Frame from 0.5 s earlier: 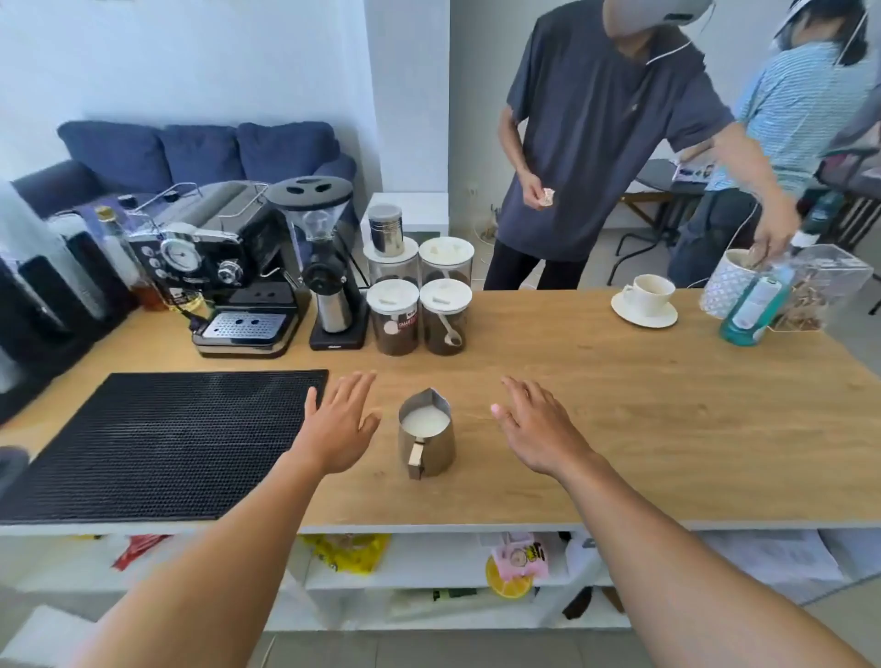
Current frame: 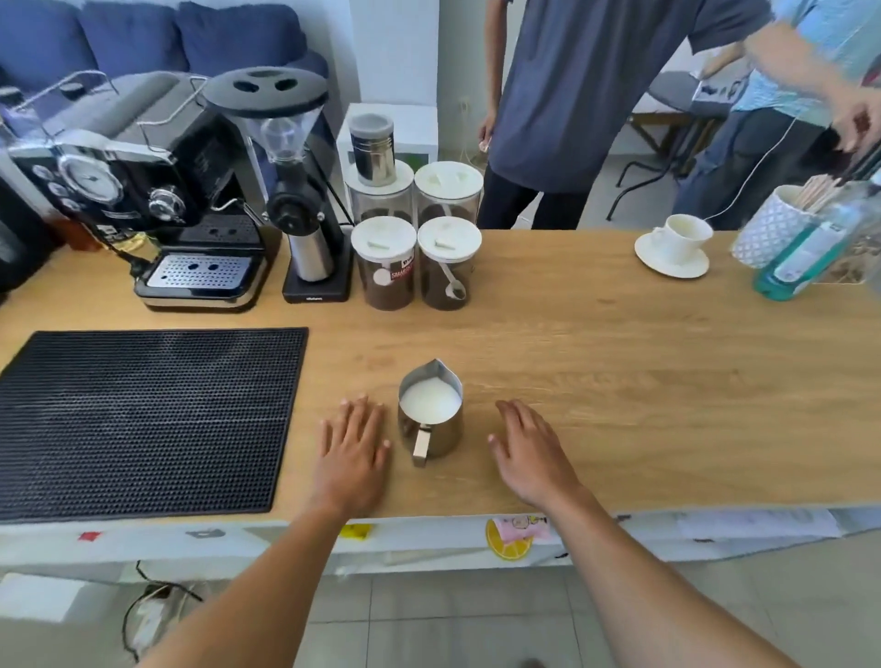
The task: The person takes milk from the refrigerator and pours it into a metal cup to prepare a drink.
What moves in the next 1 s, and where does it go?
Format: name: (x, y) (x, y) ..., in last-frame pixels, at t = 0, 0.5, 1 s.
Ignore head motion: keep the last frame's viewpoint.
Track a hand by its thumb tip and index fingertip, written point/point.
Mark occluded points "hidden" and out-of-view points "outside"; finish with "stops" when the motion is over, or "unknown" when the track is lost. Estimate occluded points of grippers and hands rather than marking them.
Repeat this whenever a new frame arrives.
right hand: (493, 430)/(501, 398) (478, 437)/(485, 409) (479, 435)/(485, 407)

